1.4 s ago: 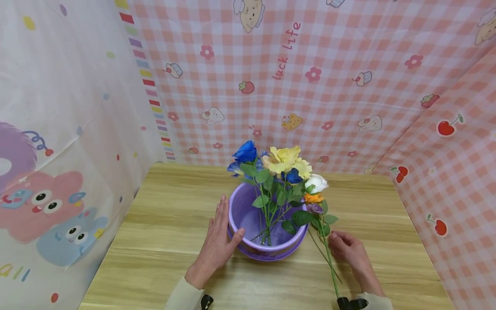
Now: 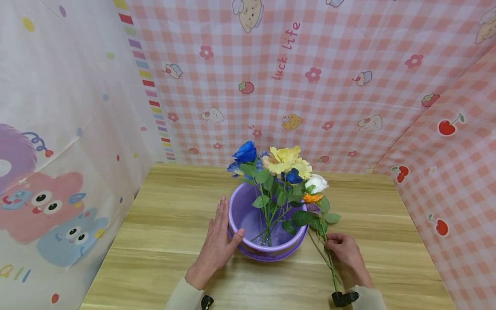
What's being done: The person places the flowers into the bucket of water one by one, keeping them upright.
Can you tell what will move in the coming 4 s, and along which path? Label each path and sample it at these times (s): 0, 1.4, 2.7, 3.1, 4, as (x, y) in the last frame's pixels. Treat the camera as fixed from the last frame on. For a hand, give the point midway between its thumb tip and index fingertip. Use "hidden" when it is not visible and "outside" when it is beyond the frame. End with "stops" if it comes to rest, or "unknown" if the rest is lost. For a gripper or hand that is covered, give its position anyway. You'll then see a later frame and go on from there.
orange rose with leafy stem: (322, 225) (359, 206) (378, 195) (381, 191) (395, 183)
right hand: (321, 237) (347, 219) (358, 209) (359, 207) (363, 198)

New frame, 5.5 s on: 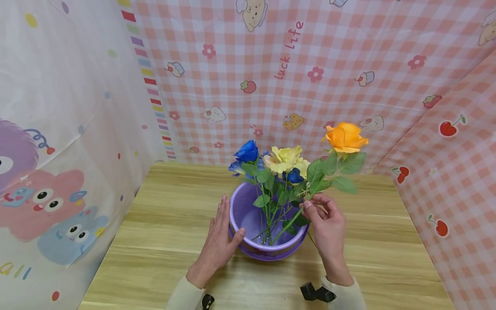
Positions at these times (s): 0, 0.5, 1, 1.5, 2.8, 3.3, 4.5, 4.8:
orange rose with leafy stem: (321, 182) (308, 184) (305, 185) (297, 190) stops
right hand: (304, 199) (294, 202) (291, 204) (297, 202) (311, 218) (304, 220) (313, 224) (315, 230)

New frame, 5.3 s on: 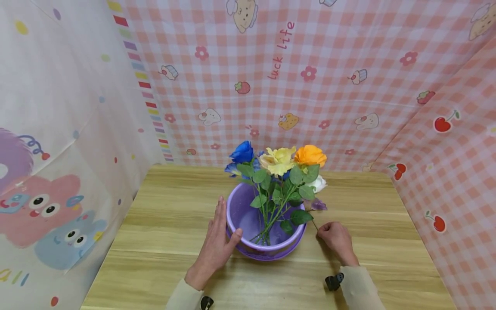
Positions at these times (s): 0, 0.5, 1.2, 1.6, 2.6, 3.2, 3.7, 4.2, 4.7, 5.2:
purple flower with thin stem: (314, 206) (316, 207) (326, 196) (340, 188) (377, 175) (382, 167) (367, 165) (330, 170) (306, 174) (312, 167)
right hand: (315, 231) (314, 229) (320, 223) (328, 215) (347, 199) (343, 191) (326, 189) (302, 194) (291, 197) (293, 192)

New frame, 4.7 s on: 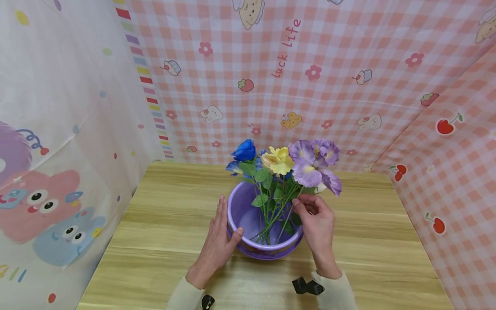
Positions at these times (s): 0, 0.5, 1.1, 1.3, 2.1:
purple flower with thin stem: (308, 174) (315, 167) (303, 161) (299, 161) (293, 163)
right hand: (293, 197) (295, 192) (288, 189) (285, 190) (281, 192)

